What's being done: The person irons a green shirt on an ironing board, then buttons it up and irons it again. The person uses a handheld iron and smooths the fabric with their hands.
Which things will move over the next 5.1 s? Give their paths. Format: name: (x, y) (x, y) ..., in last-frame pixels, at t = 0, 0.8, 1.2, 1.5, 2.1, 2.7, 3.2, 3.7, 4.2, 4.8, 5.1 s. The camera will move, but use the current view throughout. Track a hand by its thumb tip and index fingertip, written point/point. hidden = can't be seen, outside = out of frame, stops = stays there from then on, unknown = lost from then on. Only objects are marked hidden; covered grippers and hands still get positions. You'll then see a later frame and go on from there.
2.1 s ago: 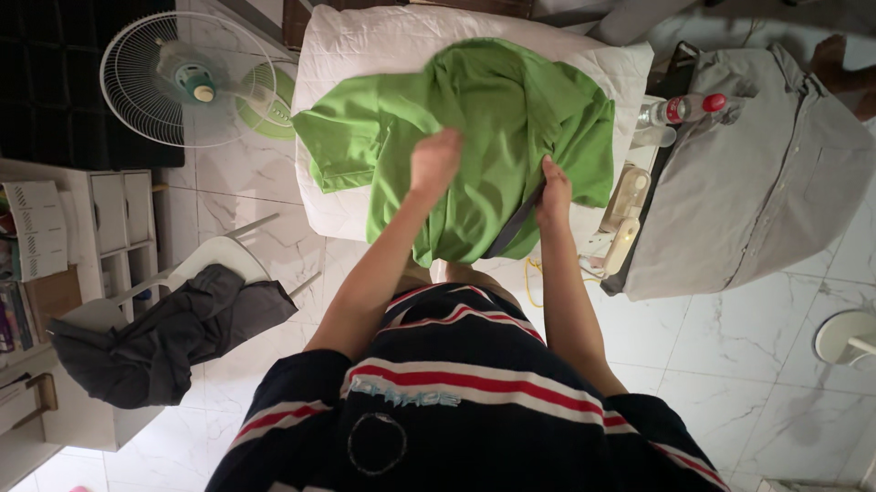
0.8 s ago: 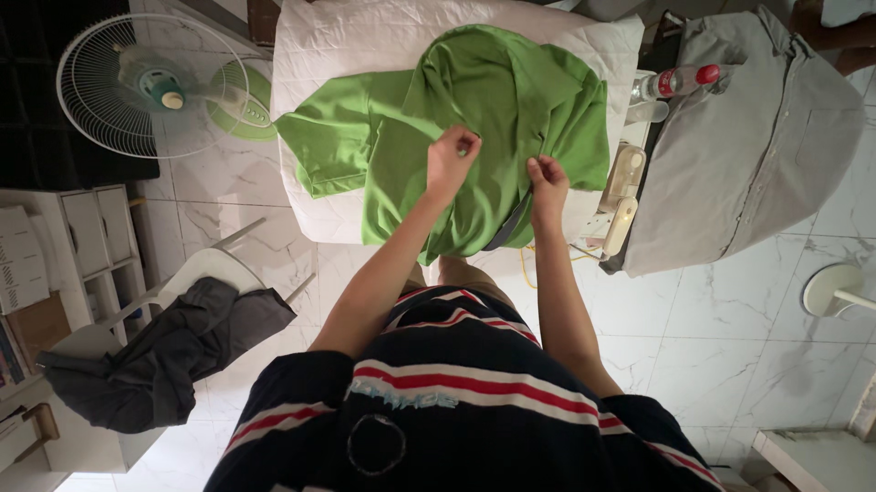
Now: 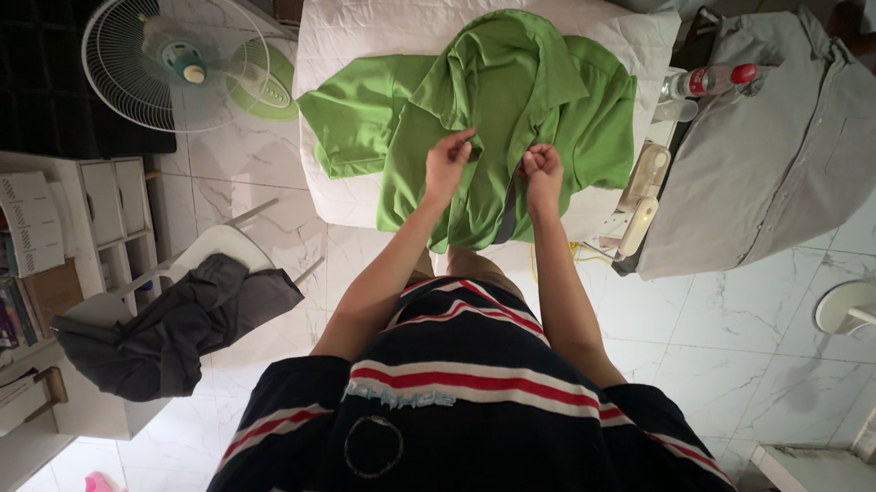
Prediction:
green short-sleeved shirt: (482, 128) (480, 133) (479, 146) (475, 163) (474, 170) (472, 173) (468, 171) (467, 170) (470, 164) stops
left hand: (469, 147)/(469, 132) (478, 151)/(477, 142) (489, 165)/(490, 146) (498, 180)/(494, 156) (493, 189)/(491, 172) (493, 194)/(493, 181) (493, 188)/(494, 175) (493, 179)/(495, 166) (492, 175)/(493, 168) stops
right hand: (527, 155)/(530, 152) (508, 147)/(510, 148) (517, 162)/(520, 161) (515, 176)/(521, 170) (511, 181)/(515, 178) (501, 185)/(503, 185) (506, 181)/(508, 182) (512, 177)/(507, 174) (505, 175)/(509, 169) stops

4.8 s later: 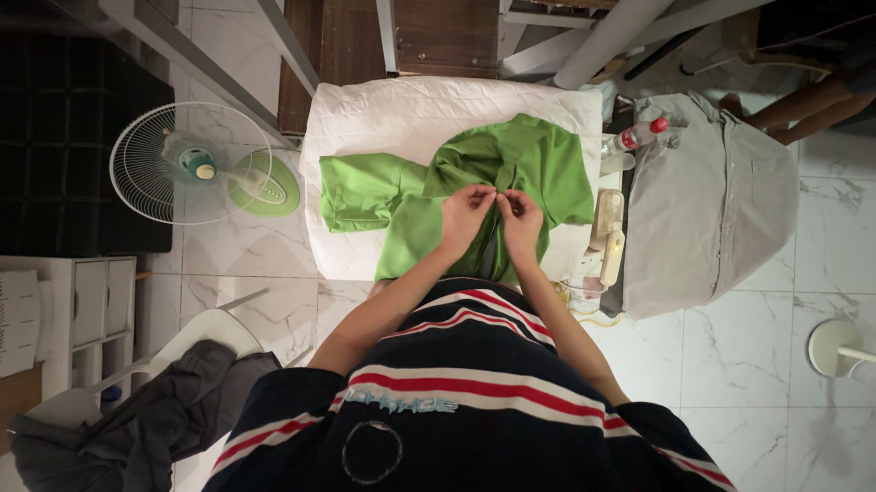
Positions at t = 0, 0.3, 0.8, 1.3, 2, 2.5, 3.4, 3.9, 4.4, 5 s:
left hand: (492, 194)/(491, 188) (491, 193)/(490, 187) (499, 192)/(496, 189) (499, 195)/(494, 188) (478, 217)/(483, 196) (469, 218)/(467, 210) (491, 183)/(486, 181) (486, 189)/(485, 179) (481, 183)/(473, 188) (480, 183)/(472, 194)
right hand: (501, 196)/(503, 193) (503, 198)/(501, 193) (505, 197)/(508, 193) (508, 196)/(509, 195) (501, 176)/(503, 173) (487, 213)/(497, 207) (524, 167)/(521, 167) (502, 176)/(500, 170) (491, 186)/(501, 182) (489, 191)/(504, 190)

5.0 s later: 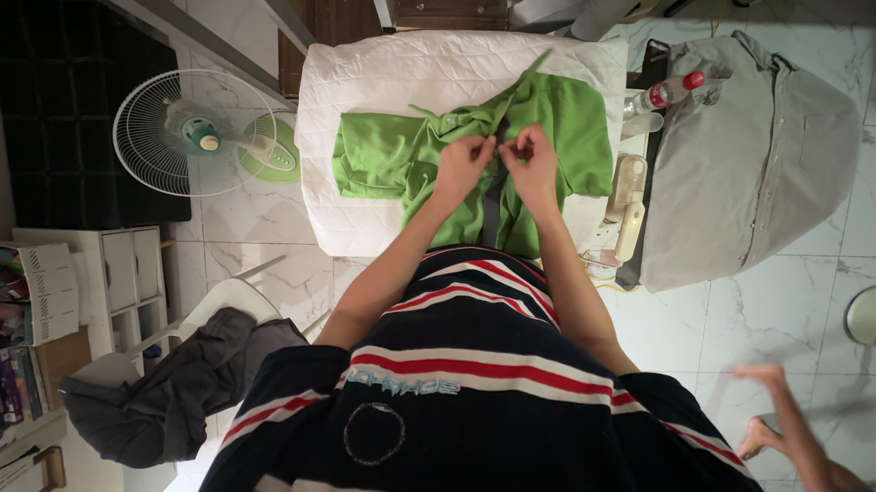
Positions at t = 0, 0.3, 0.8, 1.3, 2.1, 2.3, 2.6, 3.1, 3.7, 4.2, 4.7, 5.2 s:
left hand: (494, 139)/(485, 151) (494, 139)/(488, 146) (492, 136)/(486, 141) (490, 138)/(490, 148) (503, 158)/(500, 157) (500, 157)/(503, 158) (502, 153)/(503, 153) (502, 169)/(501, 161) (503, 175)/(509, 155) (511, 162)/(512, 147) (517, 155)/(512, 144) (510, 149)/(504, 144)
right hand: (502, 148)/(519, 146) (508, 144)/(513, 139) (499, 157)/(508, 149) (508, 152)/(507, 147) (528, 151)/(533, 147) (530, 155)/(522, 156) (508, 164)/(513, 160) (526, 163)/(525, 166) (520, 174)/(526, 170) (522, 170)/(527, 164) (525, 161)/(529, 155) (519, 153)/(523, 150)

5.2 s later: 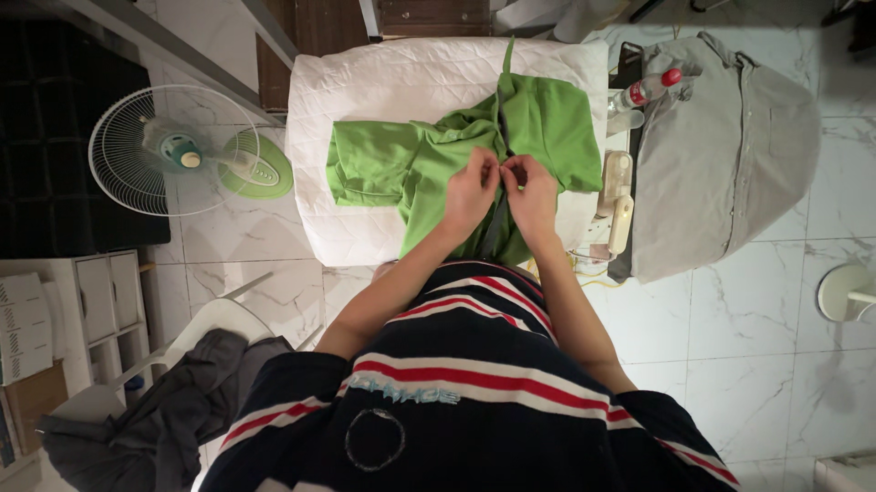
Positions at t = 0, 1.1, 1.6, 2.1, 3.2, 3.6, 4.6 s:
left hand: (497, 165)/(490, 160) (490, 161)/(477, 162) (489, 164)/(469, 162) (483, 165)/(461, 164) (487, 168)/(474, 169) (490, 169)/(478, 171) (499, 171)/(484, 168)

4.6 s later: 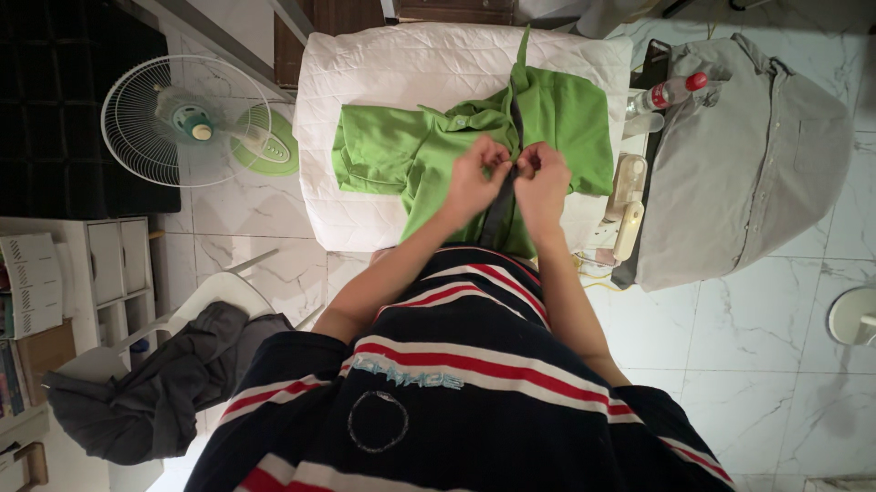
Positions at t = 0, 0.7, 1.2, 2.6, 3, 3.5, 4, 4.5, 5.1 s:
green short-sleeved shirt: (487, 156) (490, 158) (481, 145) (490, 125) (482, 130) (471, 131) stops
left hand: (506, 165)/(491, 160) (470, 157)/(462, 147) (435, 131)/(442, 104) (390, 191)/(379, 194) (366, 197)/(353, 188) (460, 155)/(461, 141) (464, 151)/(462, 145) (469, 145)/(467, 147) (482, 158)/(474, 156)
right hand: (526, 164)/(525, 160) (540, 141)/(540, 142) (537, 75)/(541, 67) (556, 203)/(576, 204) (578, 207)/(594, 208) (482, 158)/(492, 155) (474, 143)/(479, 143) stops

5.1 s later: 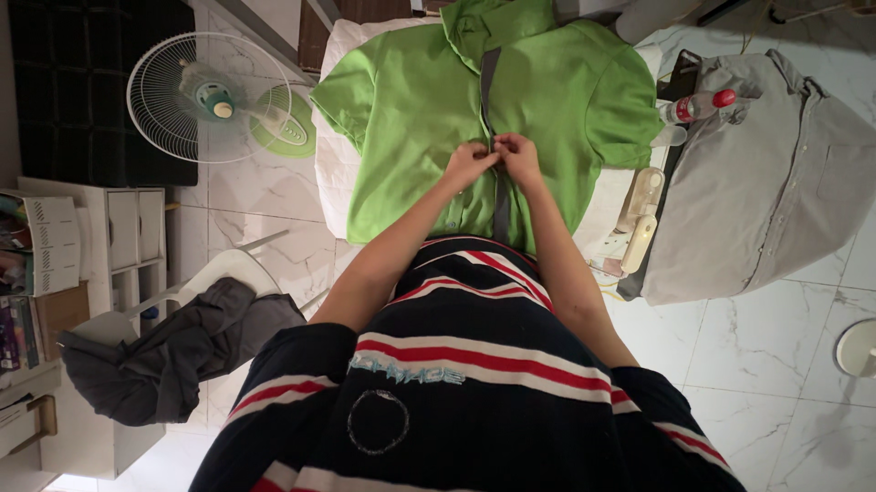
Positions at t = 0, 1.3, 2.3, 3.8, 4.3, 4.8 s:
left hand: (498, 155)/(489, 152) (488, 141)/(482, 142) (481, 153)/(476, 152) (478, 154)/(475, 151) (476, 154)/(477, 151) (429, 78)/(429, 68)
right hand: (494, 141)/(492, 137) (486, 150)/(495, 148) (489, 155)/(493, 152) (489, 160)/(491, 157) (493, 156)/(489, 158) (567, 80)/(565, 75)

